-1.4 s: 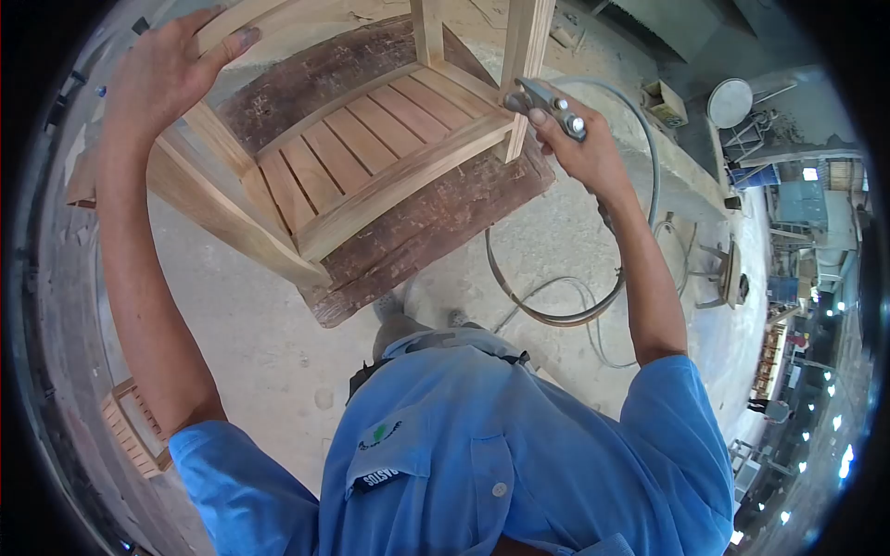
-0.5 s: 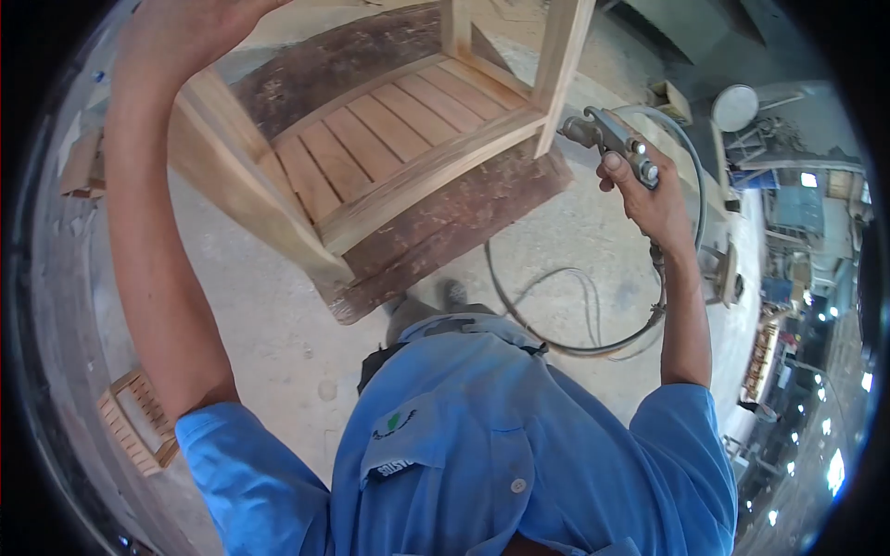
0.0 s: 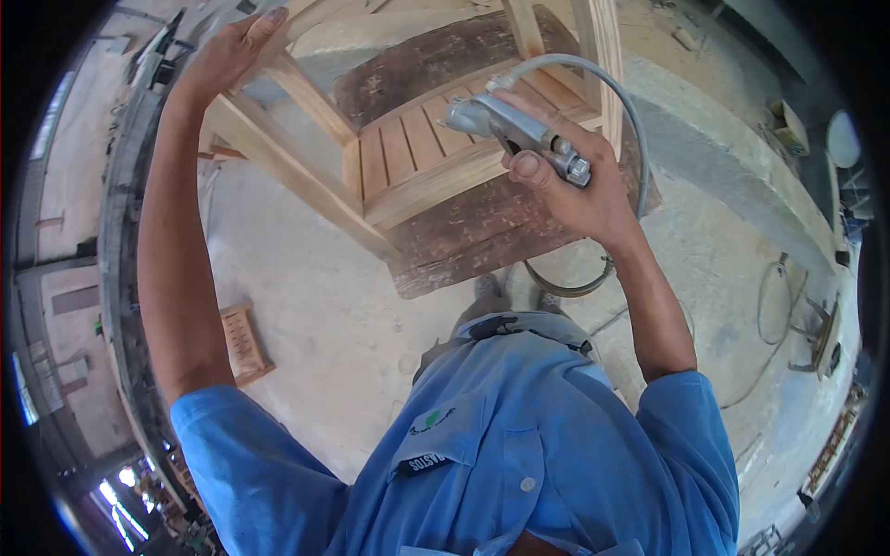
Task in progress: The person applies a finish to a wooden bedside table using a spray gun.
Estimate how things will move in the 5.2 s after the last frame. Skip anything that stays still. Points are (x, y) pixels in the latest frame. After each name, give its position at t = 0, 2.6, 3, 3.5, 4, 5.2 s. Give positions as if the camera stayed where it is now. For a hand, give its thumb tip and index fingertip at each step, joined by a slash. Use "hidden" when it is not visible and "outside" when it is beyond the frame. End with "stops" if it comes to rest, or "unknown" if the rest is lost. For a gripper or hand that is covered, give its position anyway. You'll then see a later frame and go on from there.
slatted wooden bedside table: (438, 139) (456, 143) (471, 125) (452, 145) (386, 187) (416, 103)
metal spray gun with hoses: (517, 132) (560, 253) (697, 208) (688, 278) (630, 215) (525, 387)
left hand: (271, 19)/(269, 16) (261, 39)/(233, 42) (271, 30)/(265, 27) (290, 48)/(255, 33) (297, 76)/(258, 58) outside
right hand: (508, 165)/(501, 99) (551, 286)/(528, 232) (678, 231)/(698, 167) (665, 283)/(699, 242) (578, 222)/(645, 162) (507, 407)/(529, 368)

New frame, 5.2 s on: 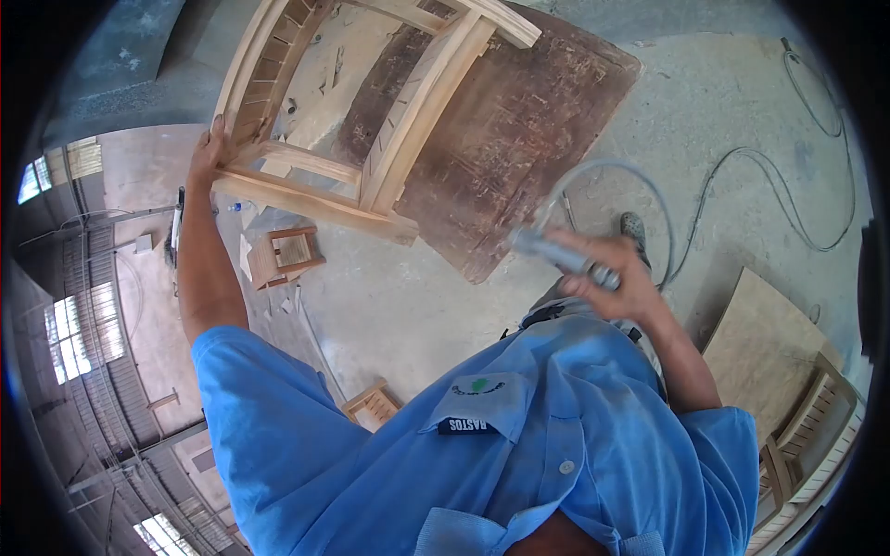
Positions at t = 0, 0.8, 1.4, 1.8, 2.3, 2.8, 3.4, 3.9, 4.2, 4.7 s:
slatted wooden bedside table: (375, 125) (394, 93) (376, 103) (350, 126) (367, 137) (375, 110) (374, 104) (388, 132) (390, 145) (388, 156)
metal spray gun with hoses: (562, 256) (594, 11) (562, 20) (554, 41) (512, 96) (565, 82) (564, 89) (581, 109) (558, 140) (501, 178)
left hand: (224, 120)/(218, 129) (237, 130)/(210, 128) (248, 123)/(217, 128) (237, 135)/(206, 140) (244, 131)/(207, 144) (247, 123)/(207, 130) (254, 120)/(211, 127) (256, 127)/(235, 148) (265, 161)/(250, 164) (294, 223)/(276, 207)
right hand: (561, 291)/(549, 232) (587, 21)/outside (554, 18)/(553, 14) (553, 36)/(546, 52) (504, 93)/(504, 110) (559, 83)/(552, 77) (554, 93)/(558, 80) (580, 96)/(573, 123) (551, 131)/(551, 152) (499, 192)/(481, 170)

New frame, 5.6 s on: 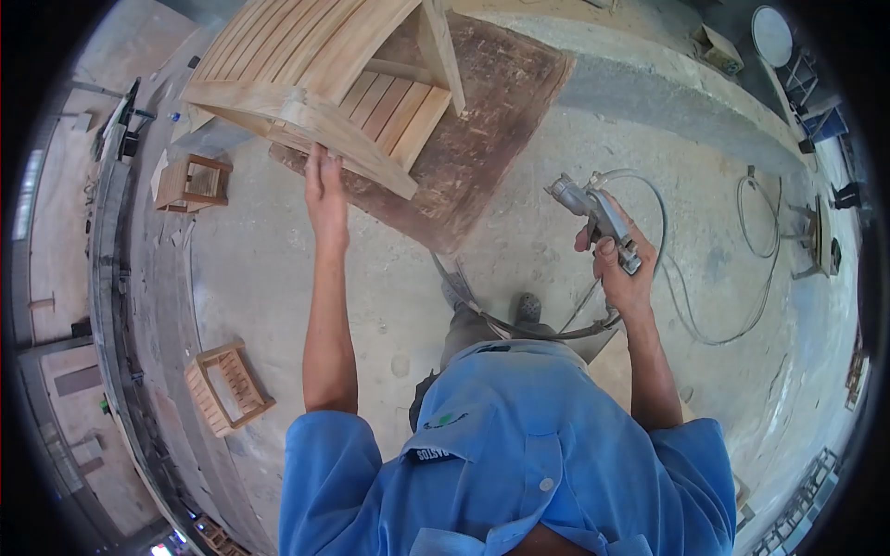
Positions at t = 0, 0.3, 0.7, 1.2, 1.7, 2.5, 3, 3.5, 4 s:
slatted wooden bedside table: (348, 90) (335, 77) (337, 75) (337, 75) (337, 75) (337, 75) (333, 67) (344, 55) (388, 22)
metal spray gun with hoses: (595, 218) (655, 227) (658, 188) (631, 168) (495, 180) (463, 184) (428, 160) (490, 109) (589, 53)
worn brown turntable board: (434, 125) (435, 117) (438, 111) (438, 111) (438, 111) (438, 111) (425, 124) (430, 110) (466, 96)
left hand: (331, 160)/(319, 143) (310, 148)/(303, 143) (374, 235)/(362, 225) (452, 415)/(454, 416) (387, 359)/(380, 354) (273, 248)/(271, 244) (258, 77)/(257, 74) (259, 58)/(261, 60) outside
right hand: (601, 244)/(599, 195) (650, 254)/(651, 196) (651, 209)/(652, 160) (622, 185)/(622, 144) (499, 223)/(486, 147) (449, 200)/(457, 168) (411, 172)/(434, 146) (476, 107)/(504, 102) (588, 44)/(586, 62)

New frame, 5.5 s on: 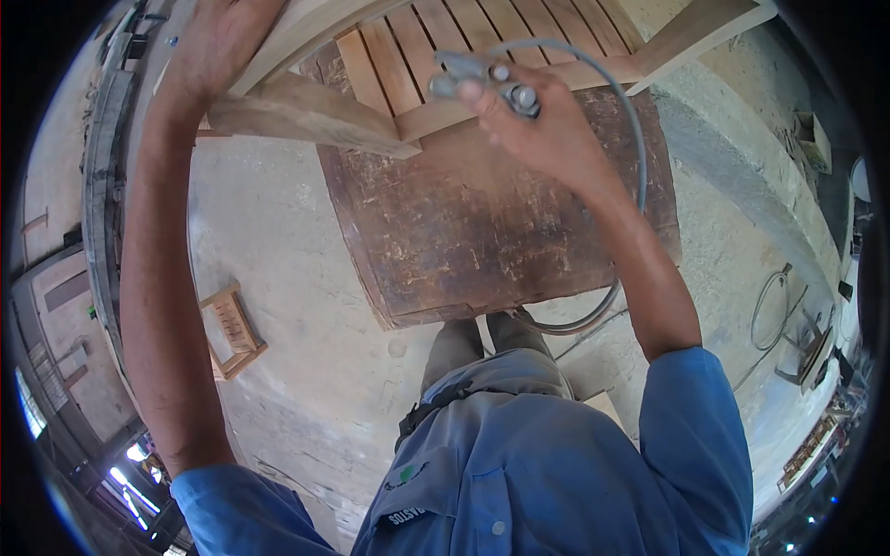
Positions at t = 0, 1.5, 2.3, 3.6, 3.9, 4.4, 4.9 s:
slatted wooden bedside table: (431, 49) (469, 21) (472, 21) (480, 26) (485, 11) outside outside
metal spray gun with hoses: (484, 79) (706, 168) (648, 49) (731, 188) (700, 270) (789, 420) (825, 457)
left hand: outside outside outside outside outside (212, 147)/(229, 134) (361, 385)/(358, 383)
right hand: (452, 86)/(463, 72) (691, 172)/(688, 134) (624, 48)/(629, 34) (718, 192)/(723, 163) (696, 281)/(704, 241) (784, 450)/(795, 394) unknown

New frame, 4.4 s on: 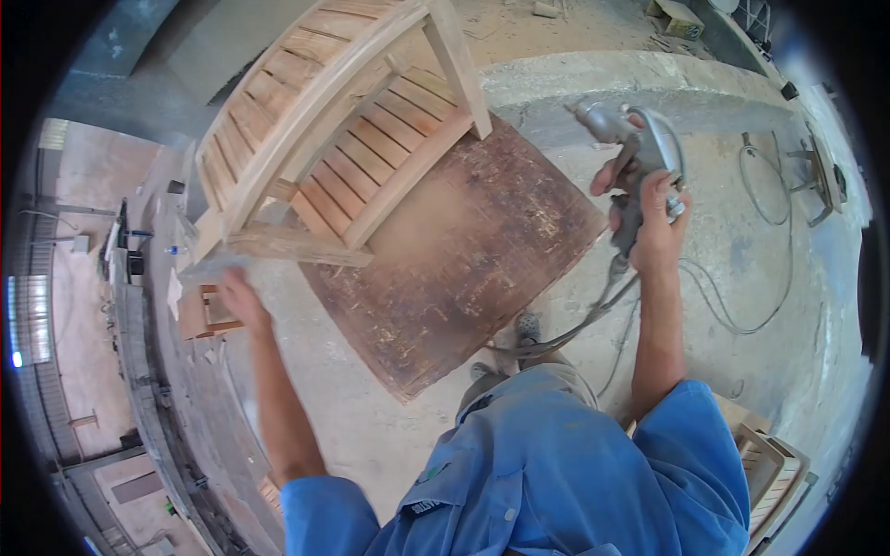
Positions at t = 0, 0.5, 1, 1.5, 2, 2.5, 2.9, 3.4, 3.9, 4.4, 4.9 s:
slatted wooden bedside table: (348, 139) (348, 139) (348, 139) (348, 139) (348, 139) (348, 139) (337, 139) (322, 185) stops
metal spray gun with hoses: (633, 150) (602, 81) (267, 392) (657, 98) (633, 171) (592, 170) (507, 157) (323, 86) (378, 114) (303, 76) (273, 100)
left hand: (230, 275)/(237, 271) (418, 473)/(417, 473) (384, 463)/(383, 457) (424, 447)/(422, 443) (393, 421)/(390, 416) (277, 295)/(262, 288) (267, 221)/(242, 221) (202, 225)/(190, 225) (200, 221)/(193, 222) (204, 214)/(199, 223) (206, 212)/(200, 224)
right hand: (657, 164)/(622, 136) (588, 77)/(575, 97) (258, 429)/(289, 376) (644, 57)/(613, 99) (634, 162)/(618, 179) (589, 174)/(577, 166) (490, 175)/(500, 131) (315, 114)/(311, 72) (366, 133)/(371, 103) (297, 100)/(305, 64) (282, 133)/(275, 83)

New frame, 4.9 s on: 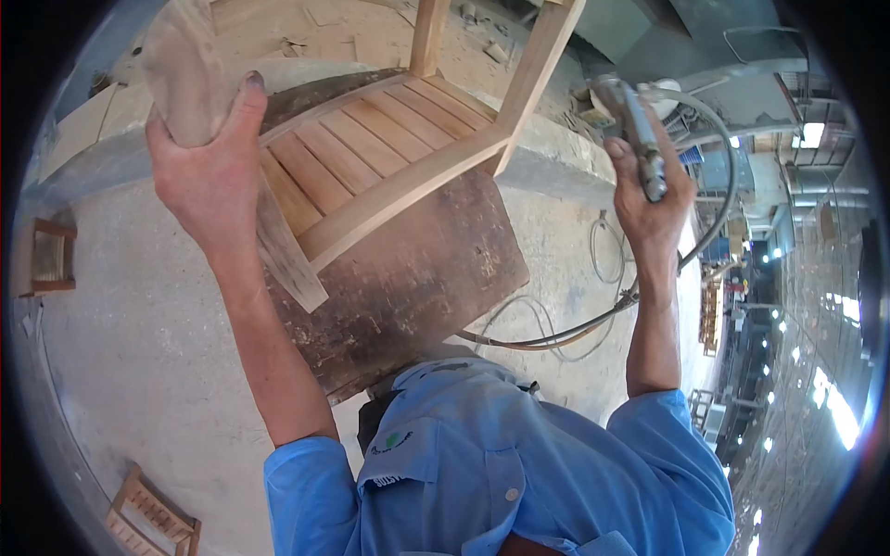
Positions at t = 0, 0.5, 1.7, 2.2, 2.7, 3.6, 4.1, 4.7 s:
slatted wooden bedside table: (355, 146) (374, 141) (346, 129) (410, 141) (401, 157) (397, 163) (421, 198) (478, 197)
metal spray gun with hoses: (634, 132) (589, 259) (568, 290) (559, 270) (576, 247) (532, 315) (543, 363) (580, 415)
worn brown turntable board: (382, 236) (382, 236) (382, 236) (382, 236) (382, 236) (382, 236) (382, 236) (402, 246)
left hand: (258, 75)/(182, 90) (273, 46)/(217, 39) (268, 45)/(180, 70) outside (521, 14)/outside (500, 20)/outside (542, 166)/(520, 111) (513, 280)/(528, 240)
right hand: (599, 152)/(633, 112) (566, 277)/(592, 238) (575, 308)/(558, 282) (569, 282)/(542, 264) (587, 265)/(558, 248) (535, 329)/(518, 304) (543, 375)/(538, 350) (585, 428)/(574, 401)

